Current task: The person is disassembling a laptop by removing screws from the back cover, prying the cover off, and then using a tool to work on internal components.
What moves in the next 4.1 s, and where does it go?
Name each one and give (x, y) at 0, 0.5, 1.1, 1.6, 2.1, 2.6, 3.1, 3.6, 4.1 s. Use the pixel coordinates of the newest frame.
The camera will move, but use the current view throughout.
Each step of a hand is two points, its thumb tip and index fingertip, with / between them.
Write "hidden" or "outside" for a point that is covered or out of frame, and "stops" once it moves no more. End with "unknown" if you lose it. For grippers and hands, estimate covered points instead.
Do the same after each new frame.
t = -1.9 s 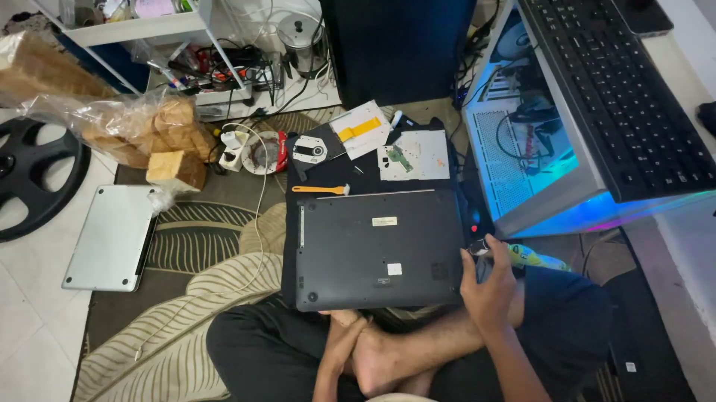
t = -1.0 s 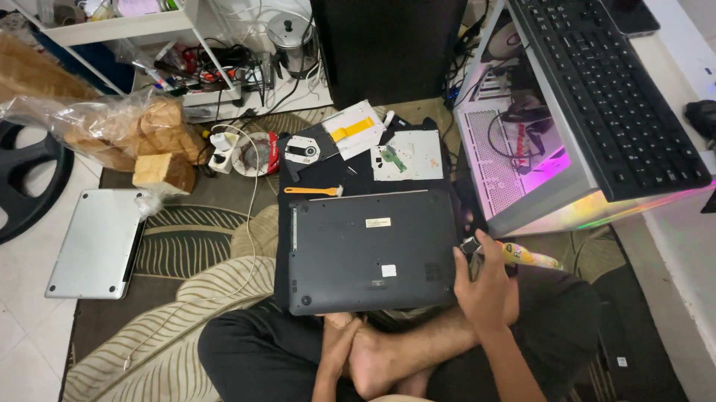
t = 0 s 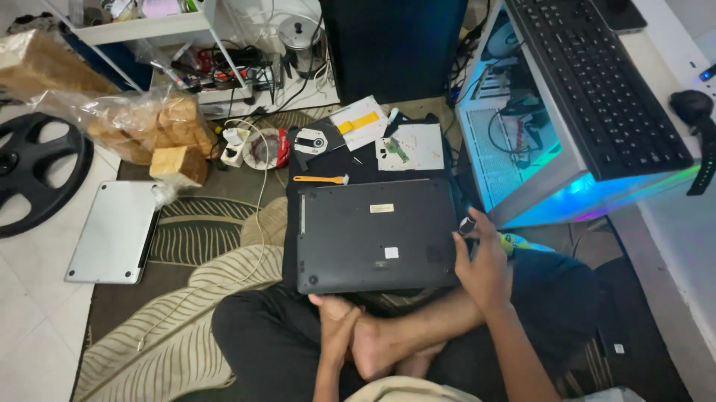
black and silver screwdriver: (467, 227) (465, 225) (466, 227) (466, 230) (468, 229) (464, 225) (464, 224) (491, 219) (479, 249)
left hand: (359, 309)/(337, 287) (343, 326)/(308, 333) (331, 338)/(328, 318) (389, 284)/(386, 236) (401, 290)/(395, 235) (405, 284)/(398, 236) (407, 283)/(398, 237) (352, 222)/(349, 202) (355, 211)/(347, 190)
right hand: (457, 237)/(472, 210) (453, 237)/(470, 210) (459, 232)/(471, 210) (458, 239)/(476, 214) (458, 238)/(480, 215) (447, 232)/(471, 209) (449, 234)/(473, 207) (471, 225)/(509, 205) (471, 257)/(495, 234)

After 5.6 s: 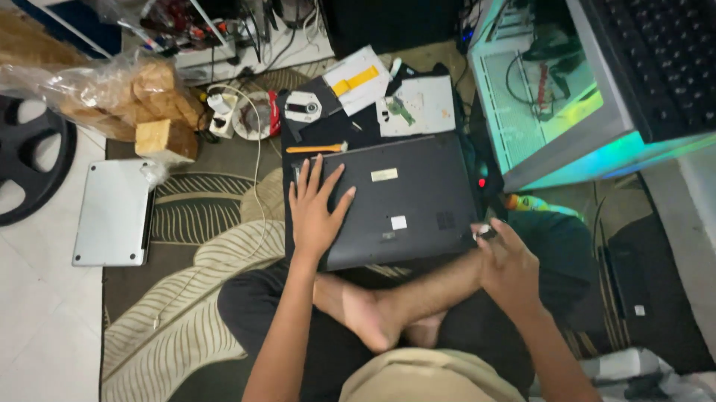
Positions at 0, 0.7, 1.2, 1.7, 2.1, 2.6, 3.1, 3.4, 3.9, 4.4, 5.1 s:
black and silver screwdriver: (486, 233) (465, 233) (445, 239) (442, 238) (438, 241) (443, 242) (440, 238) (415, 205) (396, 208) (392, 214) (392, 212)
right hand: (484, 242)/(488, 226) (445, 243)/(478, 220) (437, 247)/(452, 224) (438, 245)/(445, 226) (427, 254)/(441, 229) (434, 249)/(447, 227) (432, 246)/(439, 220) (405, 215)/(429, 183) (392, 215)/(399, 193) (384, 220)/(391, 202) (386, 219)/(391, 202)

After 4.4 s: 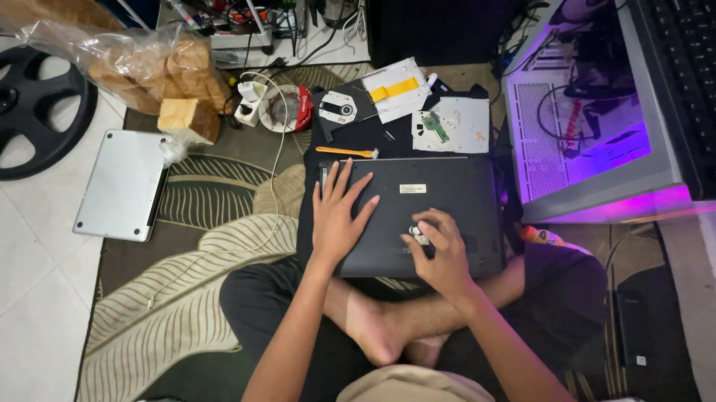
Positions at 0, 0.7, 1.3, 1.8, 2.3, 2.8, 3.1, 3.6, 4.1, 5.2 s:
black and silver screwdriver: (416, 232) (416, 230) (417, 230) (409, 246) (392, 263) (389, 263) (388, 271) (389, 274) (387, 268) (318, 262)
left hand: (378, 199)/(372, 175) (377, 199)/(371, 177) (378, 200)/(372, 177) (377, 200)/(371, 177) (375, 202)/(372, 180) (322, 265)/(340, 192) (321, 266)/(343, 188) (321, 265)/(341, 187) (322, 266)/(341, 186) (318, 261)/(343, 185)
right hand: (405, 236)/(419, 220) (407, 235)/(418, 220) (409, 233)/(421, 219) (397, 259)/(425, 229) (385, 271)/(387, 251) (387, 271)/(385, 252) (381, 273)/(382, 258) (384, 275)/(385, 266) (382, 277)/(383, 258) (312, 279)/(295, 268)

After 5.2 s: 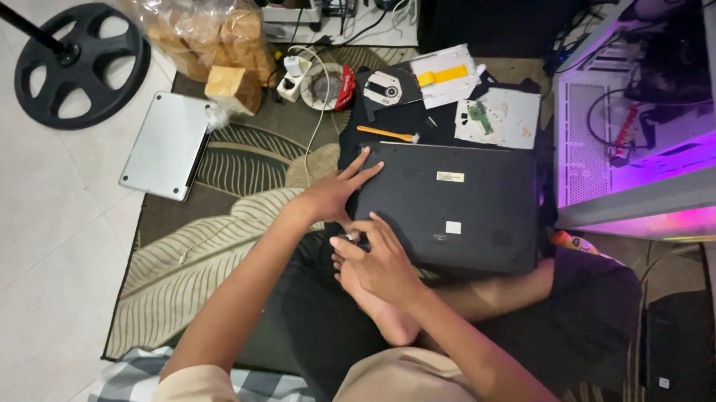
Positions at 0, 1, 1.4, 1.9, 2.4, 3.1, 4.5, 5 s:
black and silver screwdriver: (352, 237) (346, 232) (376, 215) (360, 181) (351, 183) (352, 185) (512, 200) (625, 268)
black laptop back cover: (444, 207) (444, 207) (444, 207) (444, 207) (444, 207) (444, 207) (445, 203) (382, 166)
left hand: (349, 237)/(383, 166) (350, 232)/(384, 167) (354, 236)/(376, 156) (356, 240)/(373, 156) (359, 237)/(372, 153) (359, 238)/(376, 159) (391, 171)/(375, 161) (283, 212)/(261, 198)
right hand: (344, 253)/(331, 239) (351, 249)/(336, 233) (368, 227)/(382, 220) (354, 190)/(360, 161) (347, 198)/(342, 175) (355, 195)/(345, 179) (499, 196)/(498, 178) (616, 251)/(622, 244)

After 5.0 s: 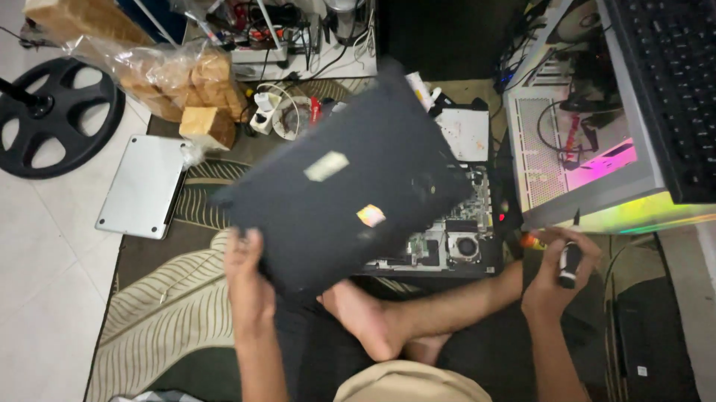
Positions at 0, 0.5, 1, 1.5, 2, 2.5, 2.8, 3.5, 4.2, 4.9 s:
black and silver screwdriver: (571, 257) (529, 278) (517, 275) (516, 275) (544, 242) (485, 187) (483, 188) (484, 195) stops
black laptop back cover: (347, 184) (233, 173) (295, 171) (313, 182) stops
black laptop body: (431, 232) (431, 232) (431, 232) (431, 232) (431, 232) (410, 215) (410, 216) (410, 222) stops
left hand: (255, 235)/(234, 225) (236, 246)/(211, 242) (300, 223)/(296, 217) (313, 245)/(309, 221) (291, 225)/(290, 210) (376, 188)/(371, 164) (378, 188)/(372, 165) (376, 192)/(373, 170) (370, 188)/(369, 168) (387, 211)/(381, 214)
right hand: (560, 242)/(566, 235) (520, 264)/(519, 260) (509, 261)/(511, 257) (510, 261)/(512, 256) (525, 223)/(529, 225) (463, 184)/(475, 171) (467, 185)/(478, 169) (470, 193)/(480, 191) stops

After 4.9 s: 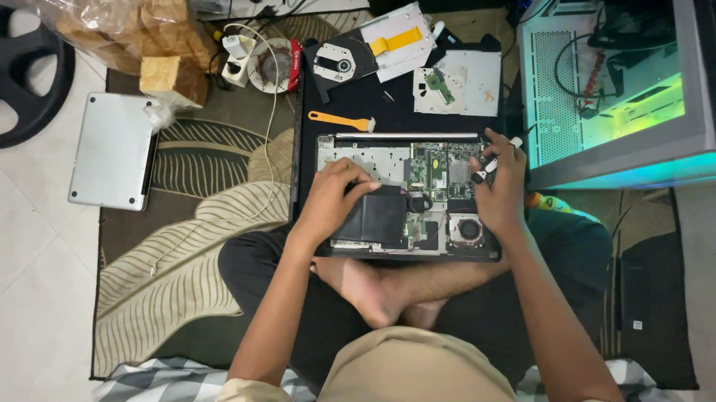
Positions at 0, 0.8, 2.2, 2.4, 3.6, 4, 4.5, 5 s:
black and silver screwdriver: (492, 163) (436, 192) (440, 201) (462, 196) (373, 187) stops
flat black laptop battery: (368, 216) (364, 218) (366, 223) (366, 224) (328, 298) (335, 307) (338, 300) (406, 291)
small orange-handled brush: (341, 121) (341, 121) (341, 121) (341, 121) (341, 121) (335, 120) (347, 121) (438, 241)
left hand: (379, 185)/(373, 188) (375, 184)/(371, 182) (383, 193)/(375, 183) (379, 190)/(372, 184) (311, 296)/(315, 265) (319, 296)/(328, 269) (294, 292)/(342, 276) (371, 256)/(420, 252)
right hand: (473, 158)/(487, 159) (413, 192)/(428, 190) (417, 192)/(427, 197) (437, 181)/(448, 186) (402, 205)/(369, 174) (350, 122)/(351, 108) (364, 146)/(358, 135) (415, 241)/(414, 239)

